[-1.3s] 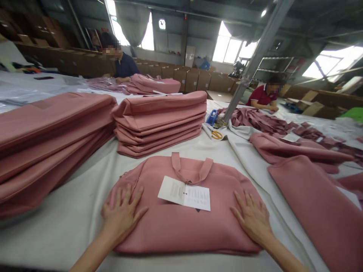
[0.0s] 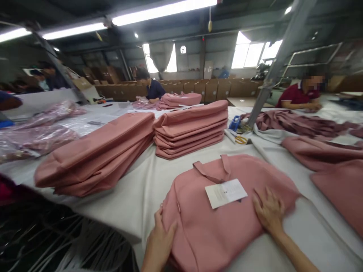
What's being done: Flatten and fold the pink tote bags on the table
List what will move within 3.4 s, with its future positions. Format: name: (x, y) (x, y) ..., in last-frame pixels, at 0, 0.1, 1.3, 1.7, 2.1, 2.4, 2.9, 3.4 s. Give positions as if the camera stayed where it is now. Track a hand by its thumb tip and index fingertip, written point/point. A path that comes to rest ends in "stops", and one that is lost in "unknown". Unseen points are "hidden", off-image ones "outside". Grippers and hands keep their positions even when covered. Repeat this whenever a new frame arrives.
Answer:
pink tote bag with tag: (222, 212) (224, 211) hidden (223, 186) (193, 157) (98, 154) (92, 137) (106, 143)
left hand: (172, 220)/(165, 209) (176, 224)/(170, 216) unknown
right hand: (256, 200)/(258, 191) (258, 191)/(261, 185) unknown

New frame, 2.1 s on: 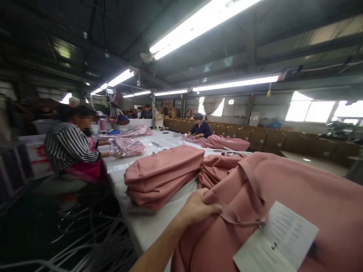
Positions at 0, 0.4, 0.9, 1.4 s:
pink tote bag with tag: (272, 227) (180, 180) (164, 159) (166, 166)
left hand: (222, 212)/(217, 203) (163, 153)/(163, 152) (156, 146)/(154, 145) (158, 153)/(155, 151)

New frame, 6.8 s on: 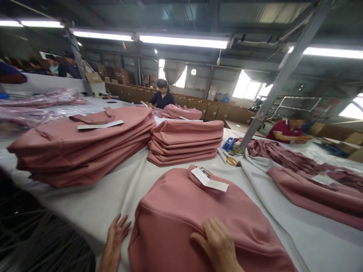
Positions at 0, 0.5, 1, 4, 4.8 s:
pink tote bag with tag: (204, 227) (207, 234) (200, 210) (196, 191) (213, 207)
left hand: (120, 225)/(120, 214) (150, 232)/(136, 203) (165, 201)/(150, 181) (220, 256)/(225, 247) (189, 250)/(200, 235)

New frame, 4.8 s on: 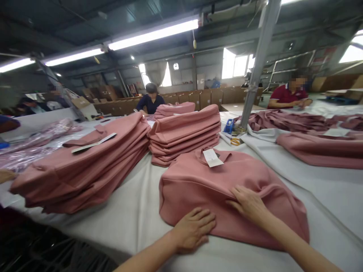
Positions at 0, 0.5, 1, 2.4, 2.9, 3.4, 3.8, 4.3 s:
pink tote bag with tag: (227, 193) (232, 193) (236, 197) (215, 199) (208, 196) (204, 194) (203, 188) (198, 193)
left hand: (213, 241)/(220, 223) (199, 216)/(197, 221) unknown
right hand: (231, 199)/(230, 195) (200, 191)/(198, 188) (201, 215)/(196, 205) (285, 211)/(278, 217) (267, 201)/(266, 208) (256, 229)/(266, 233) (246, 250)/(256, 243) (246, 238)/(250, 235)

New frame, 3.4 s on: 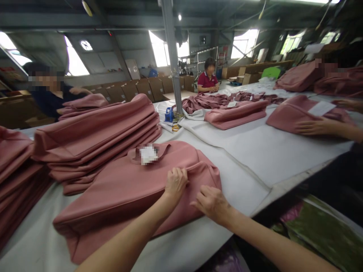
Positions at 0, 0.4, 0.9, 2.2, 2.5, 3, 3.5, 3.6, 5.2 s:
pink tote bag with tag: (142, 196) (140, 191) (134, 200) (134, 198) (140, 198) (138, 201) (137, 211) (137, 213) (156, 198)
left hand: (185, 180)/(181, 175) (188, 184)/(185, 186) (196, 213)/(187, 217) (186, 217)/(184, 223) (186, 225)/(183, 232) (188, 224)/(184, 231) (190, 235)/(189, 232) (191, 235)/(193, 225) (126, 250)/(122, 221)
right hand: (192, 198)/(199, 197) (191, 219)/(197, 208) (191, 208)/(194, 203) (213, 167)/(208, 171) (199, 169)/(209, 176) (212, 178)/(208, 171) (221, 208)/(208, 199) (221, 213)/(210, 199) unknown

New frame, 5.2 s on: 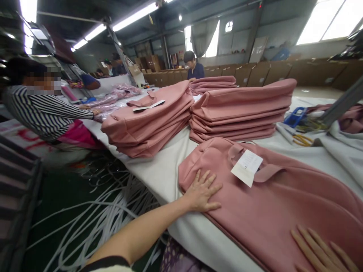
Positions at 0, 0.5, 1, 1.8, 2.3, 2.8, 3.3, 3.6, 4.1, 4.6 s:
pink tote bag with tag: (267, 204) (264, 200) (272, 208) (273, 206) (229, 165) (256, 187) (258, 201) (266, 201) (251, 197) (244, 193)
left hand: (221, 211)/(222, 187) (196, 176)/(181, 158) (195, 179)/(182, 164) (200, 200)/(188, 174) (195, 174)/(191, 179) (194, 171)/(195, 174) (195, 183)/(196, 179) (200, 193)/(197, 185) (222, 230)/(224, 200) (219, 207)/(229, 204)

